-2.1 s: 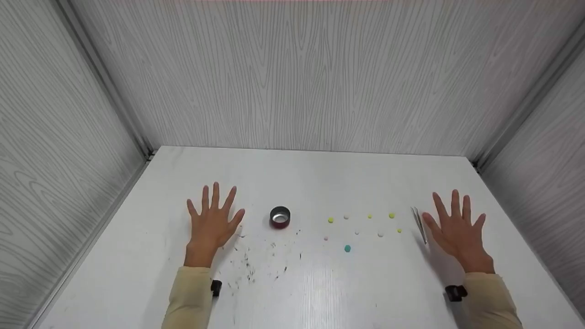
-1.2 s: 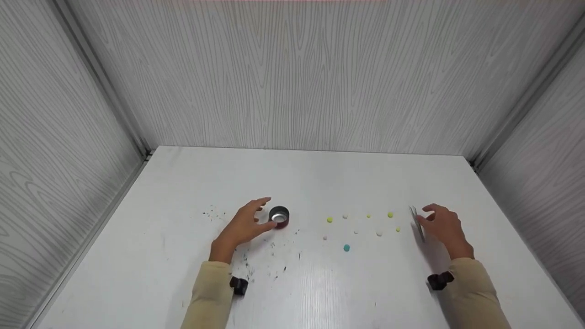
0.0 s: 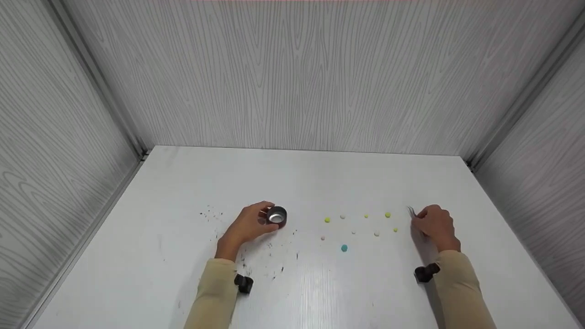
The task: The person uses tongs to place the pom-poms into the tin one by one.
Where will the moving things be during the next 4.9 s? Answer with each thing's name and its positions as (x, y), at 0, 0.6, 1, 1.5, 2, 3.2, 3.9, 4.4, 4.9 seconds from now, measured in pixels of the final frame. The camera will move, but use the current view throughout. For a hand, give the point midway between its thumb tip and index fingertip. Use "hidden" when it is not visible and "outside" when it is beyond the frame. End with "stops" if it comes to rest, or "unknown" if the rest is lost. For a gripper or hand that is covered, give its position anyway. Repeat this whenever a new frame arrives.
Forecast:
metal tweezers: (414, 218) (412, 207) (399, 205) (383, 213) (371, 224) (361, 241) (361, 238) (356, 226) (341, 214)
teal pom-pom: (344, 248) (344, 248) (344, 248) (344, 248) (344, 248) (345, 247) (344, 245) (339, 231) (324, 216)
right hand: (413, 217) (408, 206) (395, 202) (379, 209) (366, 222) (356, 238) (356, 235) (350, 224) (336, 210)

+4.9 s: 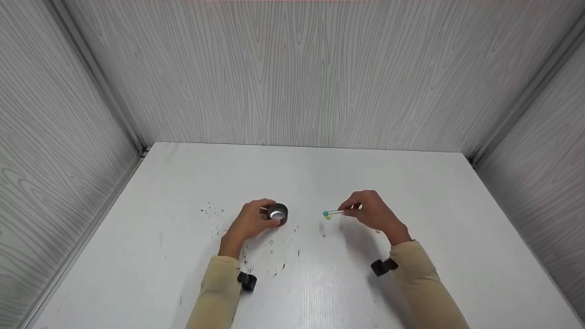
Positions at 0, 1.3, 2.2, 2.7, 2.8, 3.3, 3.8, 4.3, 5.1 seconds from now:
metal tweezers: (343, 211) (309, 208) (301, 208) (313, 207) (317, 208) (332, 209) (339, 211) (341, 212) (344, 221)
teal pom-pom: (325, 213) (292, 210) (281, 214) (275, 213) stops
right hand: (338, 207) (303, 204) (296, 204) (306, 203) (309, 204) (325, 206) (332, 208) (335, 208) (337, 217)

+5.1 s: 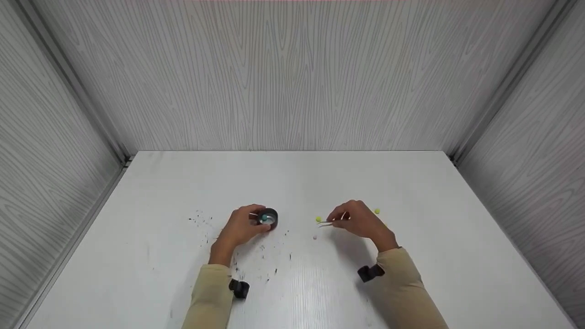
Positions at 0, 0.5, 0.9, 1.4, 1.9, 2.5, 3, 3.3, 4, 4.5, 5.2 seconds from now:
metal tweezers: (334, 222) (335, 216) (334, 215) (332, 215) (333, 215) (333, 215) (328, 211) (322, 209) (309, 207) (298, 208) (285, 212)
yellow pom-pom: (318, 219) (318, 219) (318, 219) (318, 219) (318, 220) (317, 220) (311, 216) (305, 212) (292, 211) (282, 212) (270, 216)
right hand: (326, 219) (329, 213) (329, 211) (328, 211) (328, 211) (329, 211) (322, 208) (316, 205) (303, 204) (293, 204) (280, 207)

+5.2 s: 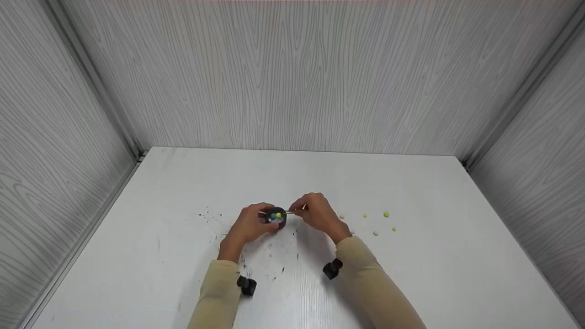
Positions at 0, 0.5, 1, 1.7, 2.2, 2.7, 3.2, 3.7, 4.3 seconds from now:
metal tweezers: (294, 211) (295, 210) (304, 207) (328, 204) (344, 204) (355, 207) (359, 211) stops
right hand: (289, 206) (289, 205) (298, 203) (322, 200) (338, 201) (349, 203) (352, 207) stops

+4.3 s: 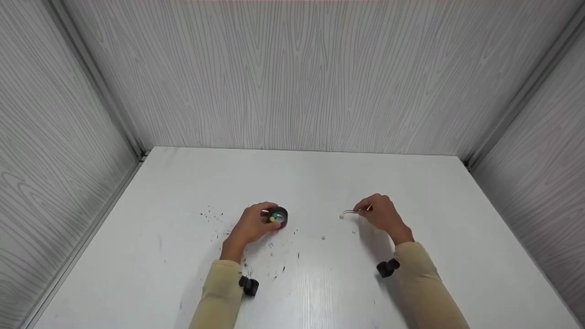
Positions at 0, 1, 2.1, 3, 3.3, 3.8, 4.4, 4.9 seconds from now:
metal tweezers: (357, 211) (350, 210) (313, 206) (301, 208) (301, 208) (307, 206) (336, 203) (359, 207)
white pom-pom: (342, 215) (334, 214) (297, 209) (285, 212) (280, 217) stops
right hand: (354, 206) (346, 206) (308, 202) (295, 204) (295, 204) (303, 201) (331, 200) (353, 205)

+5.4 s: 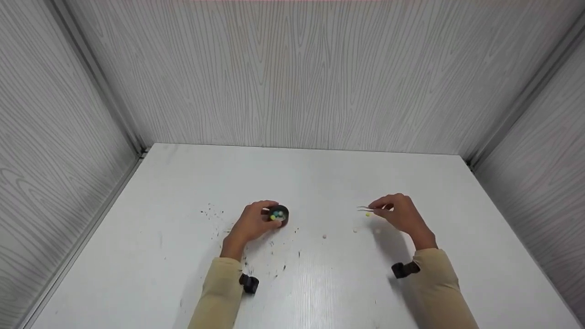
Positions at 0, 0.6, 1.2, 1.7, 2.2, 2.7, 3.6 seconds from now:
metal tweezers: (374, 209) (385, 207) (396, 207) (401, 207) (405, 209) stops
right hand: (369, 205) (381, 204) (391, 203) (396, 204) (400, 205) stops

